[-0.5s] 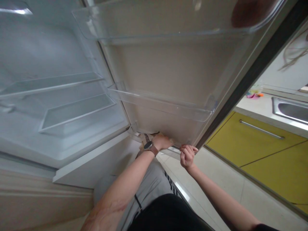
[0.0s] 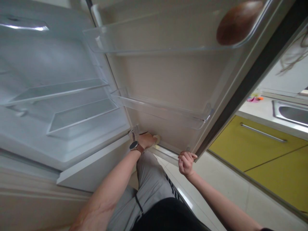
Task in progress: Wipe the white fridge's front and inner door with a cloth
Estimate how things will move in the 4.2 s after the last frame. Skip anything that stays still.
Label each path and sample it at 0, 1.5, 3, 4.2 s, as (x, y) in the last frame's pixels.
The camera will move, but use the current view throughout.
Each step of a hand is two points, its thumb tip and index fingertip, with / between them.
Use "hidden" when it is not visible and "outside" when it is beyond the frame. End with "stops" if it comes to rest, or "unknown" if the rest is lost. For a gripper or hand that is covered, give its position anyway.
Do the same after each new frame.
beige patterned cloth: hidden (107, 125) hidden (176, 152)
right hand: (180, 158)/(179, 160) (180, 158)/(179, 161) (181, 156)/(180, 157) (203, 135)/(216, 128)

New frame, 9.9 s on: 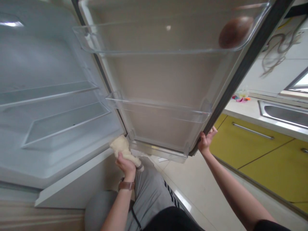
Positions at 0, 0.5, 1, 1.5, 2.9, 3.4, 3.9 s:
beige patterned cloth: (125, 151) (145, 145) (145, 146) (144, 146) (135, 146) (167, 153) (160, 160)
left hand: (119, 153)/(124, 150) (154, 142)/(156, 145) (160, 146)/(158, 147) (159, 147)/(157, 148) (156, 144)/(151, 148) (183, 156)/(177, 158) (167, 154)/(163, 159)
right hand: (201, 133)/(209, 126) (201, 132)/(209, 124) (189, 151)/(186, 149) (182, 162)/(183, 150) (181, 162)/(184, 155) (181, 164)/(184, 155) (179, 166)/(182, 160)

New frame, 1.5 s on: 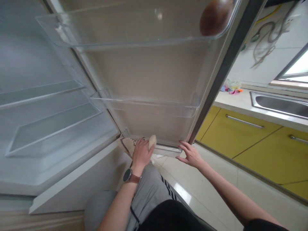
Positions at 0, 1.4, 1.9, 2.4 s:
beige patterned cloth: (138, 144) (129, 146) (162, 150) (155, 157)
left hand: (153, 144)/(152, 145) (150, 142)/(146, 146) (177, 151)/(172, 154) (161, 151)/(158, 156)
right hand: (177, 157)/(177, 145) (176, 157)/(178, 150) (177, 159)/(178, 150) (175, 161)/(176, 155)

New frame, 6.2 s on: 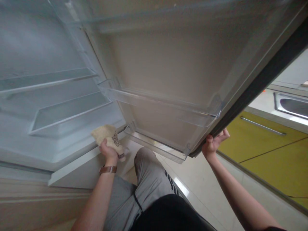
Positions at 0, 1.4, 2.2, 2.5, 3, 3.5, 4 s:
beige patterned cloth: (109, 138) (139, 135) (174, 152) (176, 151) (175, 148) (140, 133) (149, 137)
left hand: (106, 140)/(109, 137) (149, 136)/(146, 137) (182, 152)/(178, 153) (181, 150)/(178, 152) (179, 149)/(177, 150) (147, 134)/(146, 134) (160, 139)/(157, 139)
right hand: (209, 138)/(221, 128) (208, 135)/(220, 124) (209, 135)/(220, 126) (209, 134)/(219, 125) (209, 131)/(219, 121) (209, 129)/(218, 119) (210, 128)/(218, 119)

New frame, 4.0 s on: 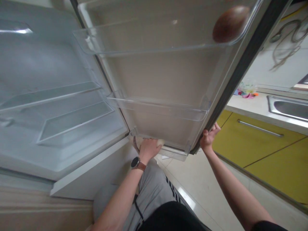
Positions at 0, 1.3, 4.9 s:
beige patterned cloth: (149, 143) (187, 172) hidden
left hand: (160, 144)/(156, 145) (184, 169)/(188, 167) unknown

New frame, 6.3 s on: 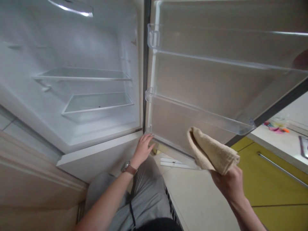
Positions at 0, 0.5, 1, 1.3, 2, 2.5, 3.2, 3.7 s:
beige patterned cloth: (213, 153) (187, 156) (168, 143) (182, 150) (168, 143) (184, 150) (162, 139) (185, 146)
left hand: (154, 143)/(156, 139) (155, 142)/(155, 144) stops
right hand: (208, 165)/(211, 170) (189, 161)/(189, 160) (168, 147)/(167, 148) (184, 153)/(181, 154) (174, 149)/(172, 150) (188, 156)/(188, 156) (165, 146)/(164, 144) (191, 151)/(188, 150)

